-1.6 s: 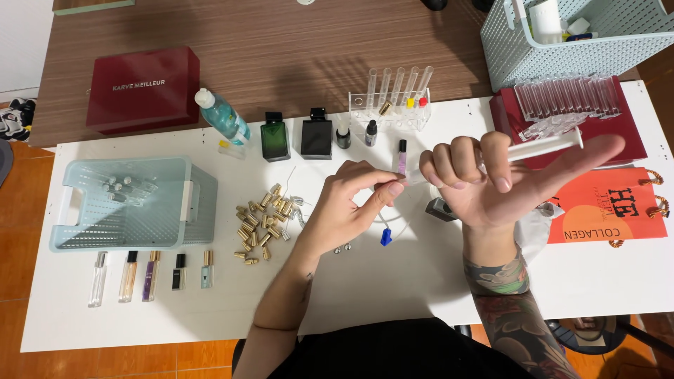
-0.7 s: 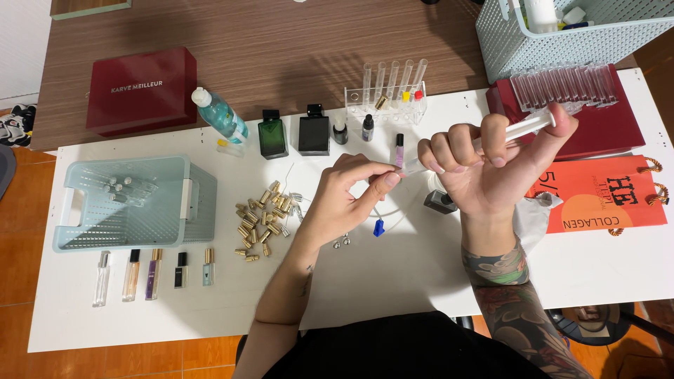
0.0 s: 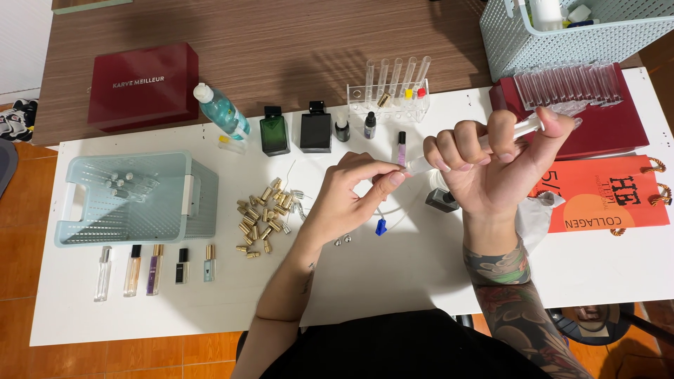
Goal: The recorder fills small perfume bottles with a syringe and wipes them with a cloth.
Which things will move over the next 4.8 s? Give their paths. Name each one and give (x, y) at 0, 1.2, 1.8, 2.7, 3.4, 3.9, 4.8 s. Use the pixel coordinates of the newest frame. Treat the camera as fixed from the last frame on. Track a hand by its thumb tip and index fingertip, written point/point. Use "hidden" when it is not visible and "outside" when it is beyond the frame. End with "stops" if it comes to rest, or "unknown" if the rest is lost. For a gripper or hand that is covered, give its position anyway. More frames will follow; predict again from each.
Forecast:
clear plastic syringe: (476, 145) (481, 161) (486, 153) (392, 186) (397, 178) (389, 176) (525, 136)
clear tube with blue clamp: (381, 226) (374, 234) (362, 217) (350, 190) (363, 162) (360, 164) (367, 184)
left hand: (401, 178)/(402, 173) (402, 189)/(407, 194) (343, 156)/(359, 160) (233, 134)/(254, 126) (342, 147)/(347, 140) (352, 153)/(352, 151) (352, 164)/(361, 163)
right hand: (554, 110)/(503, 167) (553, 126)/(508, 168) (573, 140)/(501, 171) (362, 213)/(361, 188) (372, 184)/(372, 169) (371, 180)/(369, 171) (537, 137)/(500, 123)

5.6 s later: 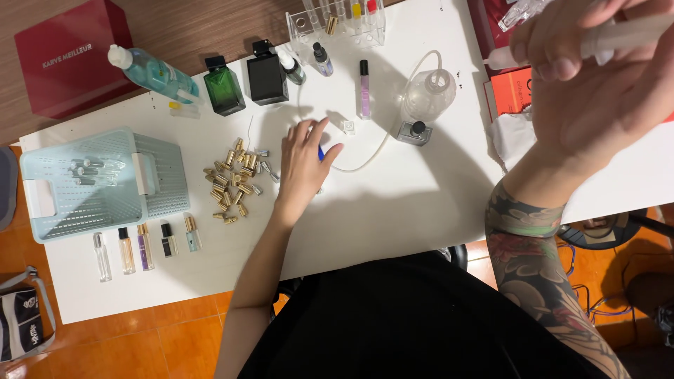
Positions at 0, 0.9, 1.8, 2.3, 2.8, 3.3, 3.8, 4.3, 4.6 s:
clear plastic syringe: (595, 42) (520, 37) (442, 103) (414, 119) (402, 126) (371, 133) stops
clear tube with blue clamp: (321, 154) (360, 198) stops
small clear glass bottle: (345, 126) (372, 136) (352, 167) (349, 168) (343, 170) (339, 167) (335, 167) stops
left hand: (339, 145)/(326, 119) (383, 146)/(370, 121) (367, 177)/(355, 154) (366, 178)/(354, 153) (363, 178)/(353, 153) (362, 176)/(350, 151) (359, 173)/(346, 150) stops
right hand: (549, 46)/(524, 33) (545, 41)/outside (521, 43)/(450, 74) (470, 66)/(445, 92) (449, 85)/(445, 102) (405, 115)/(392, 99) (385, 131)/(378, 91) (380, 130)/(372, 91) (375, 131)/(368, 92)

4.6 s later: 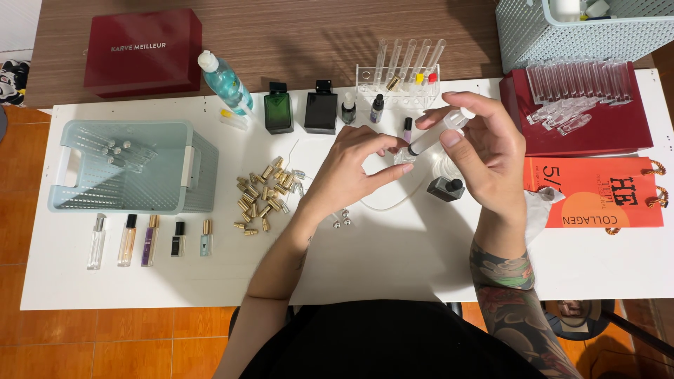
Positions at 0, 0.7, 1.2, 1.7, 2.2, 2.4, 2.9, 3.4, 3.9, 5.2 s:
clear plastic syringe: (437, 133) (446, 139) (488, 128) (503, 125) (494, 126) (496, 127) (485, 153) (456, 145) (445, 137) (417, 168)
clear tube with blue clamp: (377, 208) (377, 208) (377, 208) (377, 208) (337, 182) (350, 189) (359, 198) (338, 191) (321, 172) (357, 162)
small clear glass bottle: (401, 157) (385, 156) (373, 159) (372, 168) stops
left hand: (407, 171)/(399, 150) (393, 164)/(388, 148) (375, 169)/(375, 156) (336, 143)/(327, 135) (329, 147)/(323, 126) (346, 142)/(344, 125) (372, 158)/(378, 142) (347, 146)/(351, 132) (350, 146)/(355, 136) (340, 156)/(354, 153)
right hand: (444, 134)/(448, 101) (446, 144)/(461, 117) (493, 133)/(525, 102) (507, 127)/(547, 98) (499, 127)/(537, 97) (500, 131)/(538, 99) (490, 151)/(529, 121) (454, 155)/(477, 138) (436, 148)/(448, 134) (400, 174)/(407, 154)

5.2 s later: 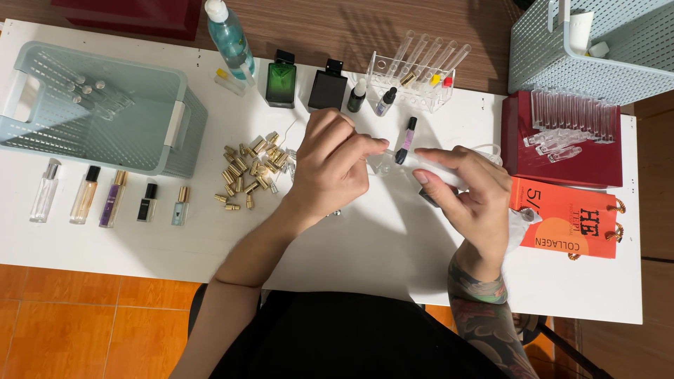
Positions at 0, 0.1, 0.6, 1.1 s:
clear plastic syringe: (434, 171) (434, 173) (469, 166) (520, 159)
clear tube with blue clamp: (381, 154) (384, 156) (368, 157) (390, 144)
left hand: (359, 144)/(379, 143) (358, 145)/(379, 144) (403, 170)/(391, 119) (408, 151)/(408, 110)
right hand: (415, 174)/(427, 155) (414, 175)/(426, 156) (451, 168)/(462, 150) (503, 155)/(516, 144)

